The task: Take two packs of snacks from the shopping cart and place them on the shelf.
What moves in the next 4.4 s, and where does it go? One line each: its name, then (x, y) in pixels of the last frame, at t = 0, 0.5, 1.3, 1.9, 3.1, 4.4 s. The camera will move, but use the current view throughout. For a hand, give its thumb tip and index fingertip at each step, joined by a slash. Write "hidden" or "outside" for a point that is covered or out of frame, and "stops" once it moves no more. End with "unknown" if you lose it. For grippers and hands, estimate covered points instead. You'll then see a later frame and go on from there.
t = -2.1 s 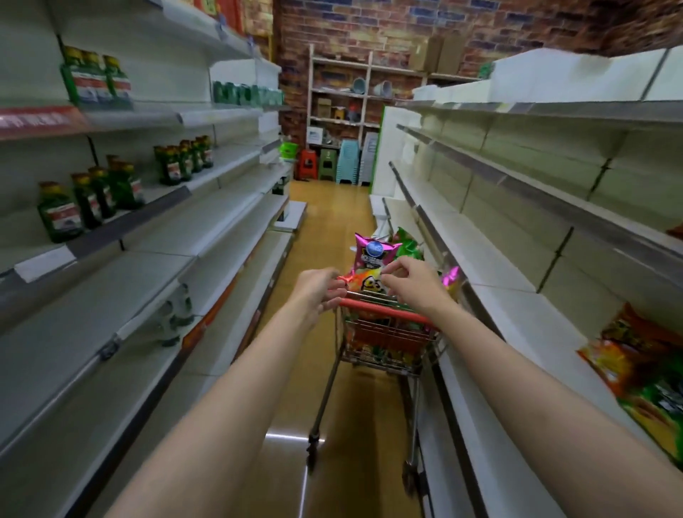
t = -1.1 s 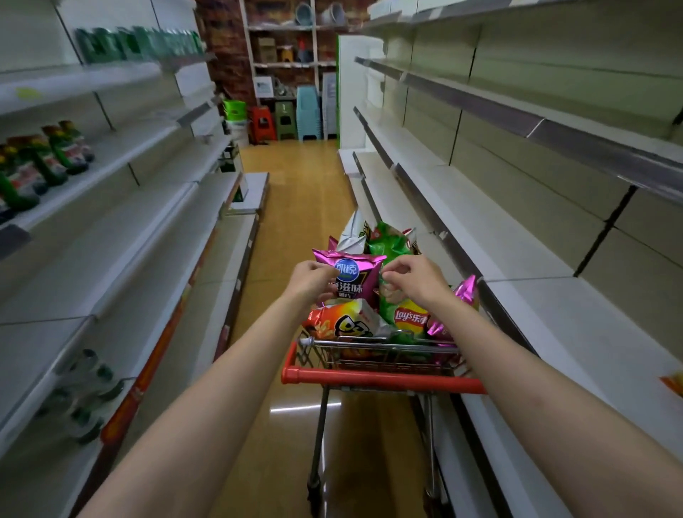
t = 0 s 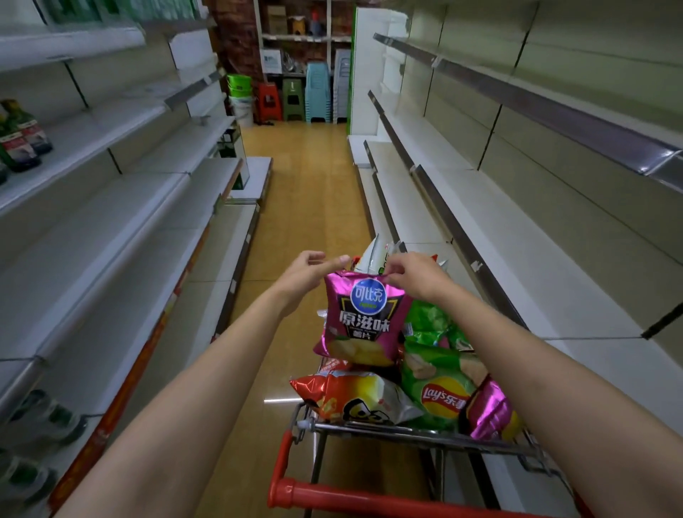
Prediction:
pink potato chip bag: (363, 318) (360, 282) (317, 274) (311, 266) (376, 267) outside
orange and white potato stick bag: (366, 299) (366, 299) (366, 299) (370, 297) (414, 317) hidden
left hand: (355, 259)/(330, 257) (369, 278)/(356, 254) (320, 253)/(307, 252) (308, 251)/(308, 256) (370, 244)/(384, 246) outside
right hand: (381, 278)/(387, 282) (384, 219)/(387, 223) (374, 288)/(376, 269) (386, 280)/(386, 286) (444, 228)/(431, 225) outside

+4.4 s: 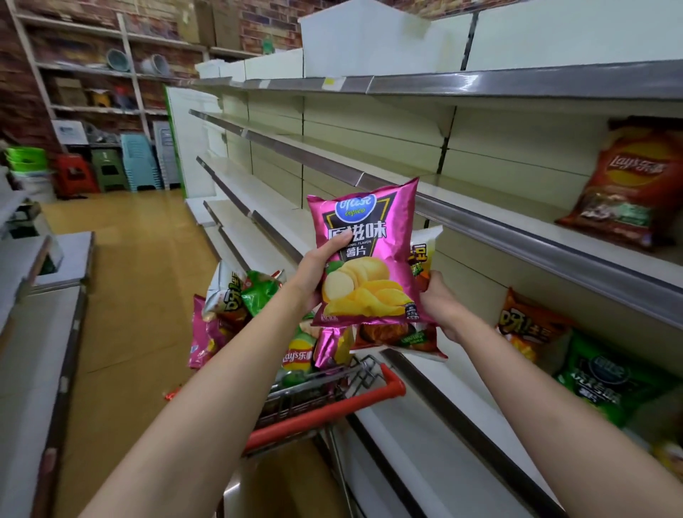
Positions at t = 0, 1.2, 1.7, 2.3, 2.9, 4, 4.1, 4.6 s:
pink potato chip bag: (365, 257) (354, 298) (378, 316) (508, 426) outside hidden hidden hidden
orange and white potato stick bag: (419, 288) (469, 295) (517, 324) outside hidden hidden hidden hidden
left hand: (355, 240)/(364, 247) (349, 275)/(353, 274) (374, 288)/(385, 290) (513, 400)/(512, 384) outside unknown
right hand: (393, 284)/(413, 277) (442, 296)/(474, 267) (484, 320)/(537, 297) outside unknown

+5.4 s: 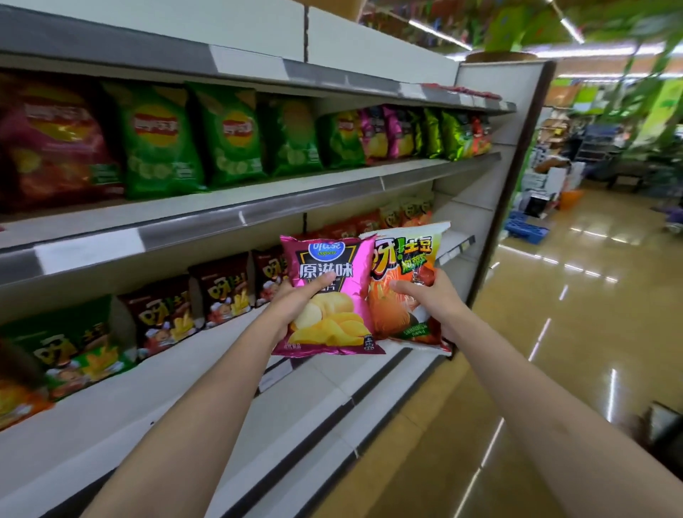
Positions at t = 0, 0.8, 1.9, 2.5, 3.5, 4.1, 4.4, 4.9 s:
pink potato chip bag: (329, 295) (442, 238) (435, 168) (381, 144) stops
orange and white potato stick bag: (407, 287) (498, 231) (481, 166) (423, 148) (415, 150) (407, 202) (412, 234) (412, 250)
left hand: (339, 274)/(328, 274) (479, 212)/(444, 219) (453, 150)/(443, 157) (405, 122)/(390, 134) (412, 134)/(394, 139) (461, 185)/(436, 183) (457, 215)/(438, 210) (446, 225)/(425, 227)
right hand: (385, 284)/(406, 274) (514, 220)/(532, 216) (495, 149)/(500, 153) (449, 127)/(446, 135) (453, 131)/(444, 136) (464, 187)/(442, 181) (467, 211)/(441, 207) (446, 226)/(434, 227)

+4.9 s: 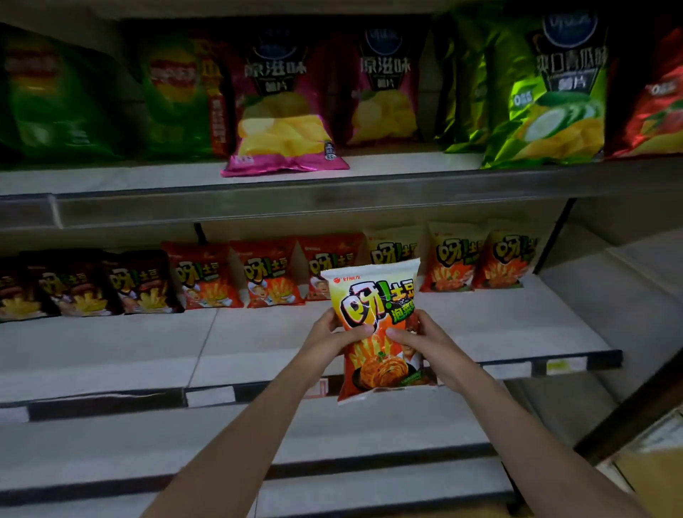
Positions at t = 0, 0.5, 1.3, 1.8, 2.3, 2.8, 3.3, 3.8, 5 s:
orange and white potato stick bag: (379, 328) (397, 316) (393, 304) (393, 311) (393, 311) hidden hidden hidden hidden
left hand: (377, 328)/(360, 306) (400, 309)/(383, 291) (391, 296)/(376, 292) (279, 310)/(277, 309) outside outside outside outside unknown
right hand: (383, 328)/(392, 311) (406, 310)/(420, 301) (406, 304)/(419, 294) (292, 314)/(302, 299) outside outside outside outside outside

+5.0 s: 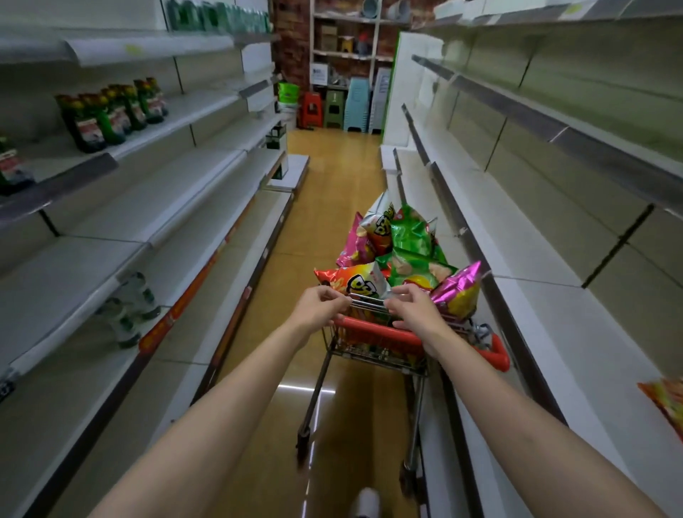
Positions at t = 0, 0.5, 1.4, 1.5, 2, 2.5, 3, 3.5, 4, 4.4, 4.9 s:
orange and white potato stick bag: (354, 281) (354, 281) (367, 276) (367, 271) (369, 251) (382, 223) (353, 191) (352, 177) (365, 175) (395, 189) (462, 220)
green Lay's chip bag: (413, 273) (413, 273) (412, 282) (412, 283) (414, 268) (399, 185) (389, 196) (394, 197) (429, 192) (461, 211) (546, 270)
left hand: (349, 299)/(344, 302) (384, 264)/(373, 252) (357, 278)/(361, 269) (361, 273)/(362, 265) (369, 251)/(374, 247) (379, 218)/(384, 222) (357, 179)/(363, 192) (353, 162)/(362, 176) (365, 159)/(376, 176) (404, 160)/(404, 190) (483, 210)/(460, 207)
right hand: (385, 299)/(389, 290) (398, 245)/(401, 240) (412, 266)/(405, 260) (413, 266)/(405, 259) (412, 245)/(407, 247) (395, 188)/(392, 192) (421, 148)/(425, 145) (372, 194)/(400, 183) (419, 192)/(450, 193) (447, 206)/(483, 210) (521, 252)/(575, 269)

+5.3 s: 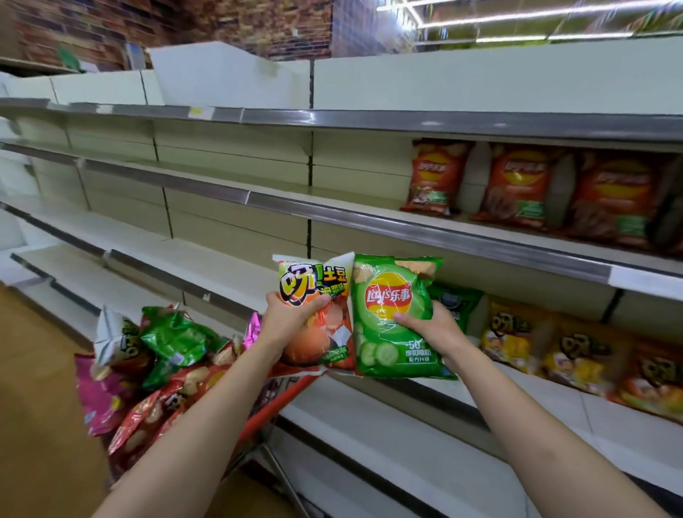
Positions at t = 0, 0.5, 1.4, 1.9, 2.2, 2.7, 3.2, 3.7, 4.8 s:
orange and white potato stick bag: (313, 315) (368, 352) (557, 414) outside outside outside outside outside hidden
green Lay's chip bag: (396, 316) (475, 363) outside outside outside outside hidden hidden hidden
left hand: (328, 299)/(288, 296) (389, 336)/(333, 327) (613, 404)/(506, 362) outside/(628, 397) outside outside outside unknown
right hand: (386, 314)/(402, 305) (469, 364)/(482, 347) outside outside outside outside unknown

